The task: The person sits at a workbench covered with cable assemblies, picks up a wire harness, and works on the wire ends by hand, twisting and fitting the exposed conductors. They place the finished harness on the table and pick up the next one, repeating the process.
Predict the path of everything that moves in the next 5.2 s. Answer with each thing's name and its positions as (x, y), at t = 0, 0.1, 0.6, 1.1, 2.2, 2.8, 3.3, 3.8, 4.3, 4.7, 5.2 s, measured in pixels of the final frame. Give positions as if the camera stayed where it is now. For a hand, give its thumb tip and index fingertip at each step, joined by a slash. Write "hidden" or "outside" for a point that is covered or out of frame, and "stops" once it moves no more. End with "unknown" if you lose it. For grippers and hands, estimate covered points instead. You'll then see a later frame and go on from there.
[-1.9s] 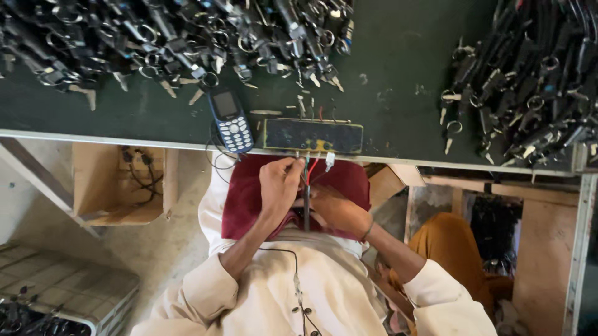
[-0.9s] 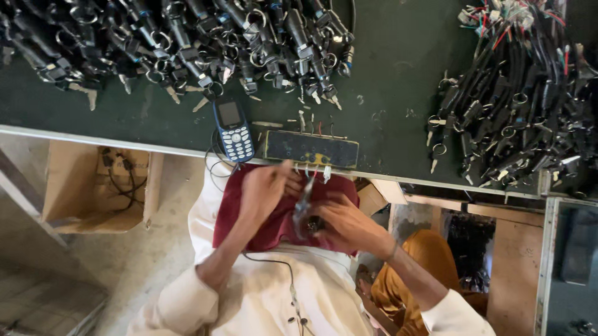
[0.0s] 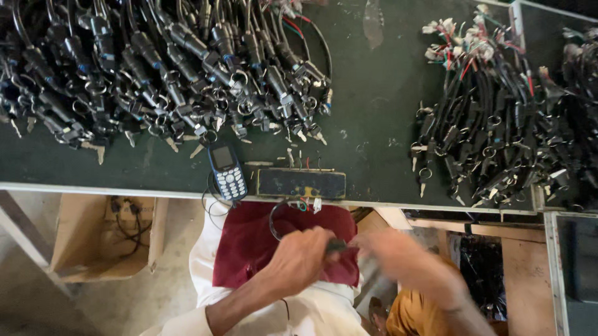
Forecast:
black ignition switch wire harness with keys: (304, 241) (299, 234) (310, 237) (306, 237) (508, 127) (487, 101) hidden hidden hidden hidden hidden
black ignition switch wire harness with keys: hidden hidden hidden hidden hidden hidden (293, 220) (297, 243) (299, 238) (296, 247) (305, 243)
left hand: (332, 253)/(327, 239) (330, 251)/(326, 233) (326, 251)/(322, 232) (312, 254)/(316, 228) (292, 166)/(314, 138) (281, 249)/(287, 235) (308, 180)/(317, 164) (306, 212)/(318, 224) (311, 219)/(313, 200) (309, 214)/(315, 224) (324, 229)/(320, 237)
right hand: (380, 253)/(366, 238) (413, 227)/(407, 209) (360, 222)/(375, 197) (334, 233)/(338, 214) (493, 134)/(492, 138) (476, 116)/(487, 114) (293, 244)/(292, 233) (323, 198)/(313, 195) (347, 194)/(338, 197) (341, 273)/(324, 255) (329, 210)/(317, 206)

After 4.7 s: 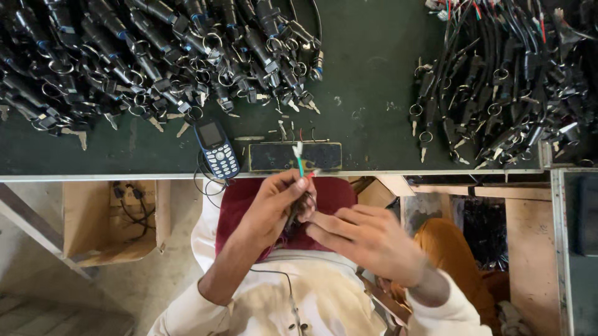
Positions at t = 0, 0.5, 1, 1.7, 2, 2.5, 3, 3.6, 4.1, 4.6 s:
left hand: (305, 183)/(312, 193) (321, 198)/(318, 205) (313, 196)/(316, 193) (315, 193)/(316, 186) (310, 196)/(312, 190) (311, 198)/(312, 193) (311, 199)/(310, 194) (294, 190)/(297, 193) (302, 188)/(298, 194) (301, 185)/(295, 188)
right hand: (340, 239)/(321, 222) (326, 177)/(313, 175) (334, 178)/(318, 173) (323, 179)/(313, 177) (316, 187)/(316, 190) (320, 185)/(317, 186) (325, 190)/(322, 190) (326, 199)/(318, 185) (332, 190)/(325, 194) (317, 193)/(314, 202)

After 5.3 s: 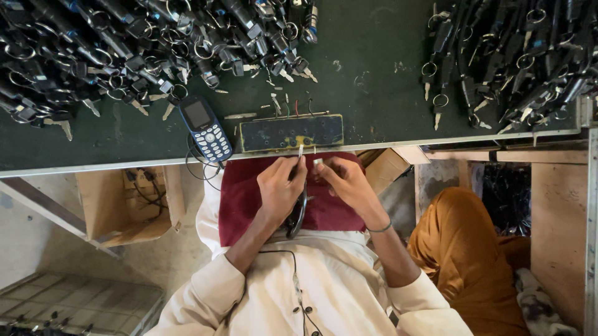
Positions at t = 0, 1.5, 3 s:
left hand: (304, 160)/(300, 161) (292, 166)/(291, 166) (285, 166)/(282, 171)
right hand: (319, 166)/(317, 176) (306, 156)/(303, 158) (334, 166)/(325, 168)

